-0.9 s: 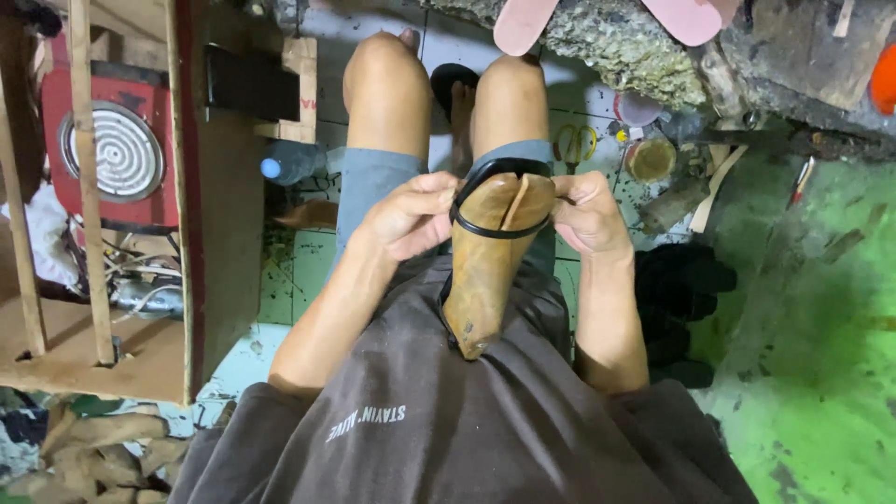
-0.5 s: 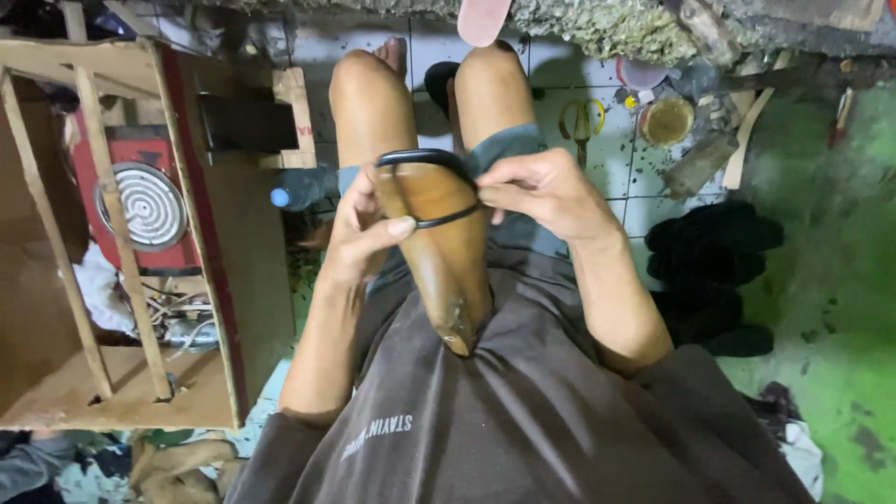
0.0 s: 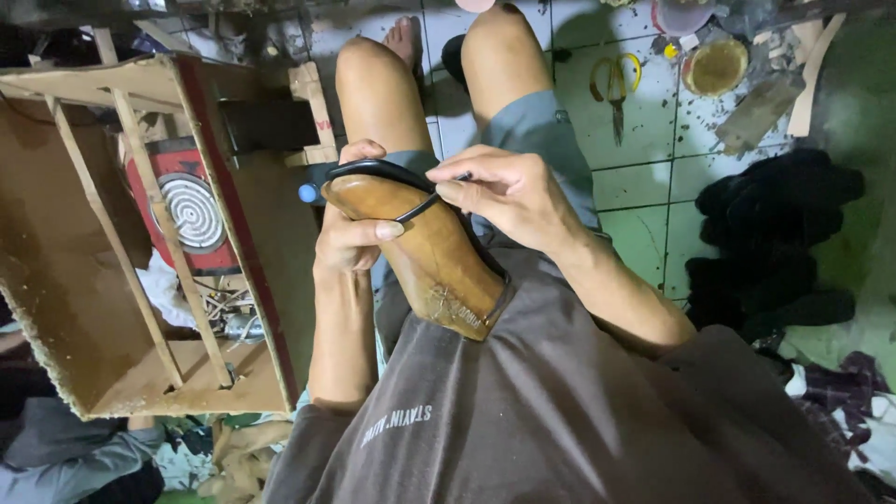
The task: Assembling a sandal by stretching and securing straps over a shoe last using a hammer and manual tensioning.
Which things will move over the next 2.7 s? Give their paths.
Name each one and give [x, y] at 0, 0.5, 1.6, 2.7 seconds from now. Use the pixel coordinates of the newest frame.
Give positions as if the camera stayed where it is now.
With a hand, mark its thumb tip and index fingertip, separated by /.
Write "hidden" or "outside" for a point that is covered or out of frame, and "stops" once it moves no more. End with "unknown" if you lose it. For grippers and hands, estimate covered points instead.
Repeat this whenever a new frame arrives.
wooden shoe last with black-strapped sandal: [420, 245] [429, 252] [453, 174] [460, 160]
hammer with wooden handle: outside outside outside [526, 133]
left hand: [398, 231]/[373, 151] [411, 236]/[391, 167] [416, 117]/[425, 83] [458, 65]/[474, 49]
right hand: [449, 192]/[436, 175] [454, 191]/[449, 196] [527, 29]/[533, 34] [534, 164]/[538, 179]

